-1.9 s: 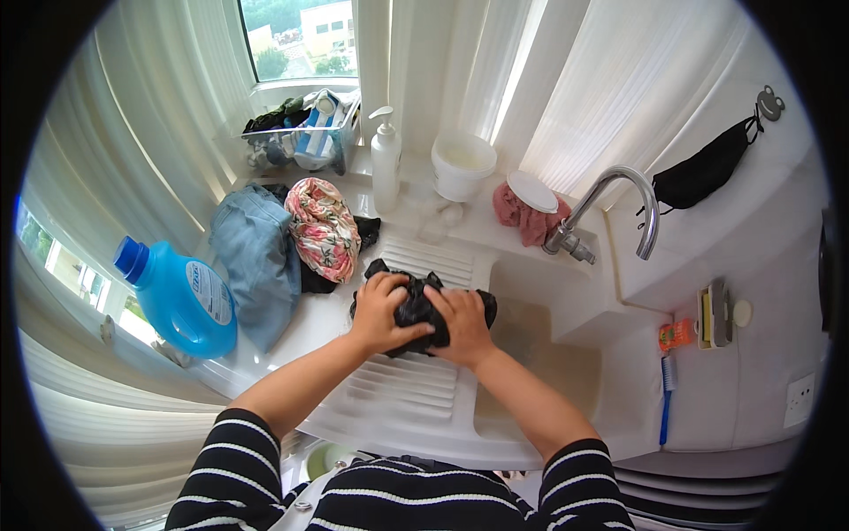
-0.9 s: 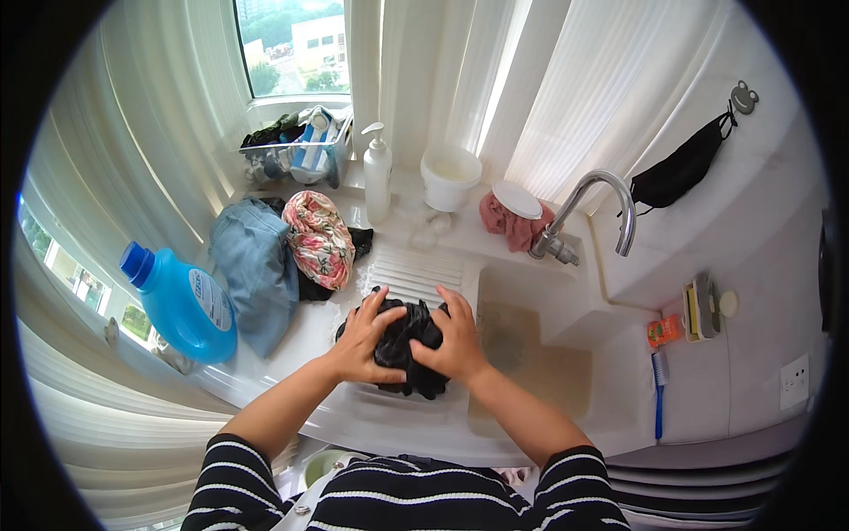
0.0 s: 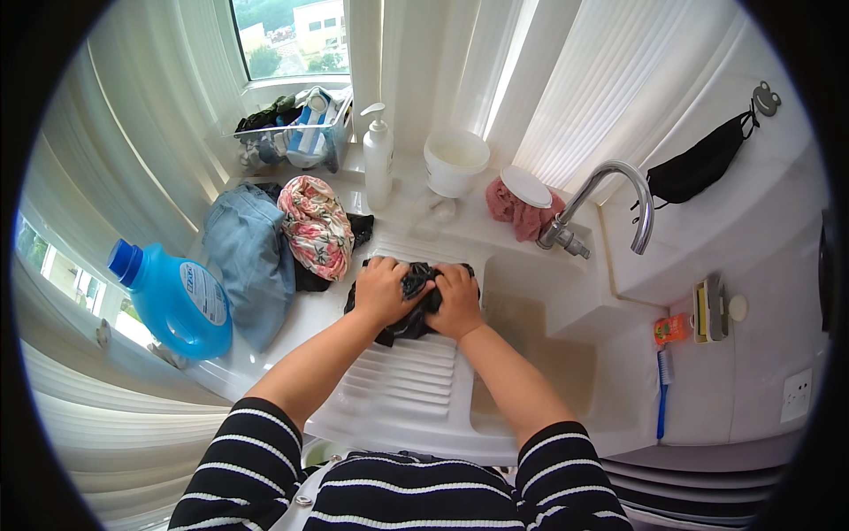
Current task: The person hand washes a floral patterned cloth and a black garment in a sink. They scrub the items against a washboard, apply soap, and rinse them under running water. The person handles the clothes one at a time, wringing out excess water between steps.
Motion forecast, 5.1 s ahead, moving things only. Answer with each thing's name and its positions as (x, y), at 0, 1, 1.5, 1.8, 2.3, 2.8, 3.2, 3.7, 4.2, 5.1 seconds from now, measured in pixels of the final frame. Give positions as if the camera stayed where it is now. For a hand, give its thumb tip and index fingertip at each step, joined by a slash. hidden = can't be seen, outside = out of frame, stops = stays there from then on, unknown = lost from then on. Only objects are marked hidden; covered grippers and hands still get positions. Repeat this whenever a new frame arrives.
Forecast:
wet black garment: (417, 297) (413, 351) (415, 355) (418, 289) (418, 292) (421, 290) (418, 347) (420, 377) (418, 364) (422, 288)
left hand: (427, 285)/(405, 273) (425, 348)/(401, 342) (418, 377)/(413, 360) (430, 296)/(412, 279) (426, 291)/(412, 265) (431, 272)/(415, 249) (420, 360)/(409, 338) (422, 402)/(407, 383) (421, 396)/(407, 373) (427, 294)/(411, 268)
right hand: (427, 308)/(433, 281) (418, 364)/(429, 341) (421, 395)/(425, 364) (423, 316)/(433, 287) (418, 313)/(431, 278) (424, 289)/(443, 252) (416, 372)/(423, 335) (424, 415)/(426, 380) (418, 408)/(423, 374) (420, 306)/(431, 273)

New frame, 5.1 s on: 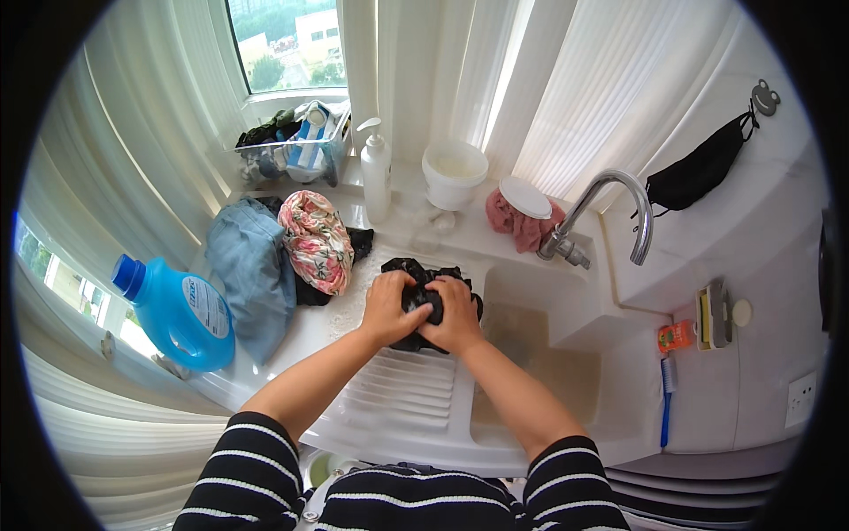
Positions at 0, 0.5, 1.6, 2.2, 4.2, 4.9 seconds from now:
wet black garment: (422, 303) (423, 307) (420, 364) (413, 363) (431, 346) (410, 368)
left hand: (427, 308)/(410, 283) (428, 291)/(413, 279) (392, 383)/(371, 366) (331, 338)/(318, 329) (431, 392)/(421, 345) (419, 405)/(418, 378)
right hand: (420, 320)/(431, 287) (429, 309)/(437, 280) (457, 354)/(481, 327) (467, 310)/(487, 281) (489, 320)/(489, 305) (398, 335)/(409, 336)

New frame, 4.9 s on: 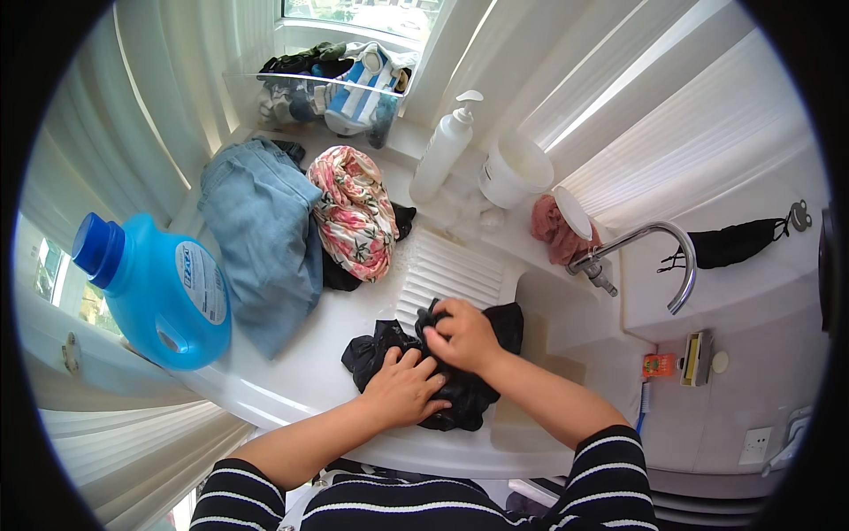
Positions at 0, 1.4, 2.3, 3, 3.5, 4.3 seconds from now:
wet black garment: (438, 368) (454, 368) (452, 356) (448, 353) (449, 365) (441, 381)
left hand: (445, 408)/(444, 378) (446, 417)/(443, 397) (446, 402)/(436, 389) (425, 352)/(402, 354) (434, 320)/(424, 316) (447, 337)/(441, 322)
right hand: (429, 331)/(439, 332) (453, 291)/(457, 289) (468, 265)/(472, 265) (531, 265)/(525, 286) (527, 342)/(522, 338) (461, 371)/(472, 369)

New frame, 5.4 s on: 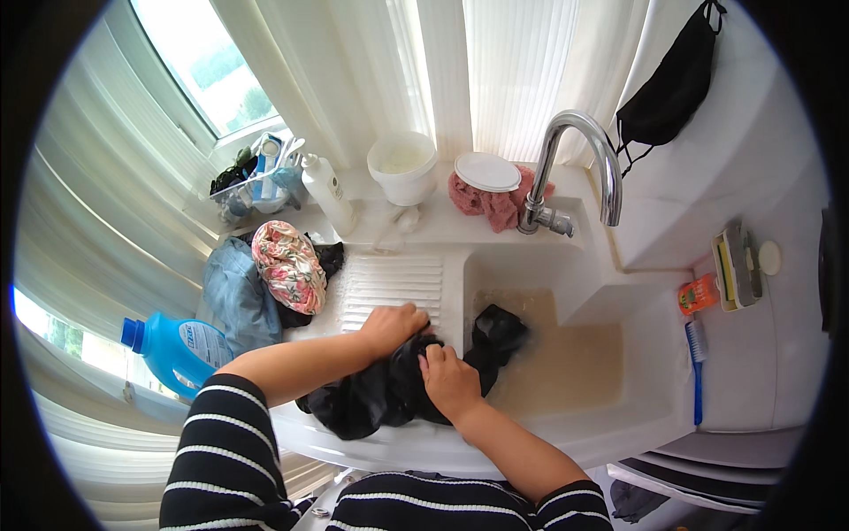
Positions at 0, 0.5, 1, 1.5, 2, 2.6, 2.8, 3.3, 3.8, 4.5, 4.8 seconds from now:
wet black garment: (402, 380) (404, 382) (398, 365) (396, 347) (404, 341) (404, 344) (407, 343) (488, 343) (519, 344) (374, 319) (412, 336)
left hand: (424, 328)/(412, 321) (420, 335)/(409, 328) (422, 298)/(407, 296) (413, 269)/(398, 267) (358, 353)/(355, 340) (379, 358)/(370, 344) (347, 340)/(347, 332) (437, 291)/(444, 287) (467, 259)/(487, 247) (275, 292)/(286, 266) (331, 382)/(335, 380)
right hand: (418, 358)/(433, 359) (420, 362)/(433, 361) (422, 356)/(434, 353) (424, 344)/(435, 343) (476, 328)/(468, 317) (443, 332)/(461, 298) (490, 291)/(495, 271) (653, 306)/(658, 286) (584, 272)/(590, 240) (466, 341)/(477, 312) (465, 256)/(473, 228)

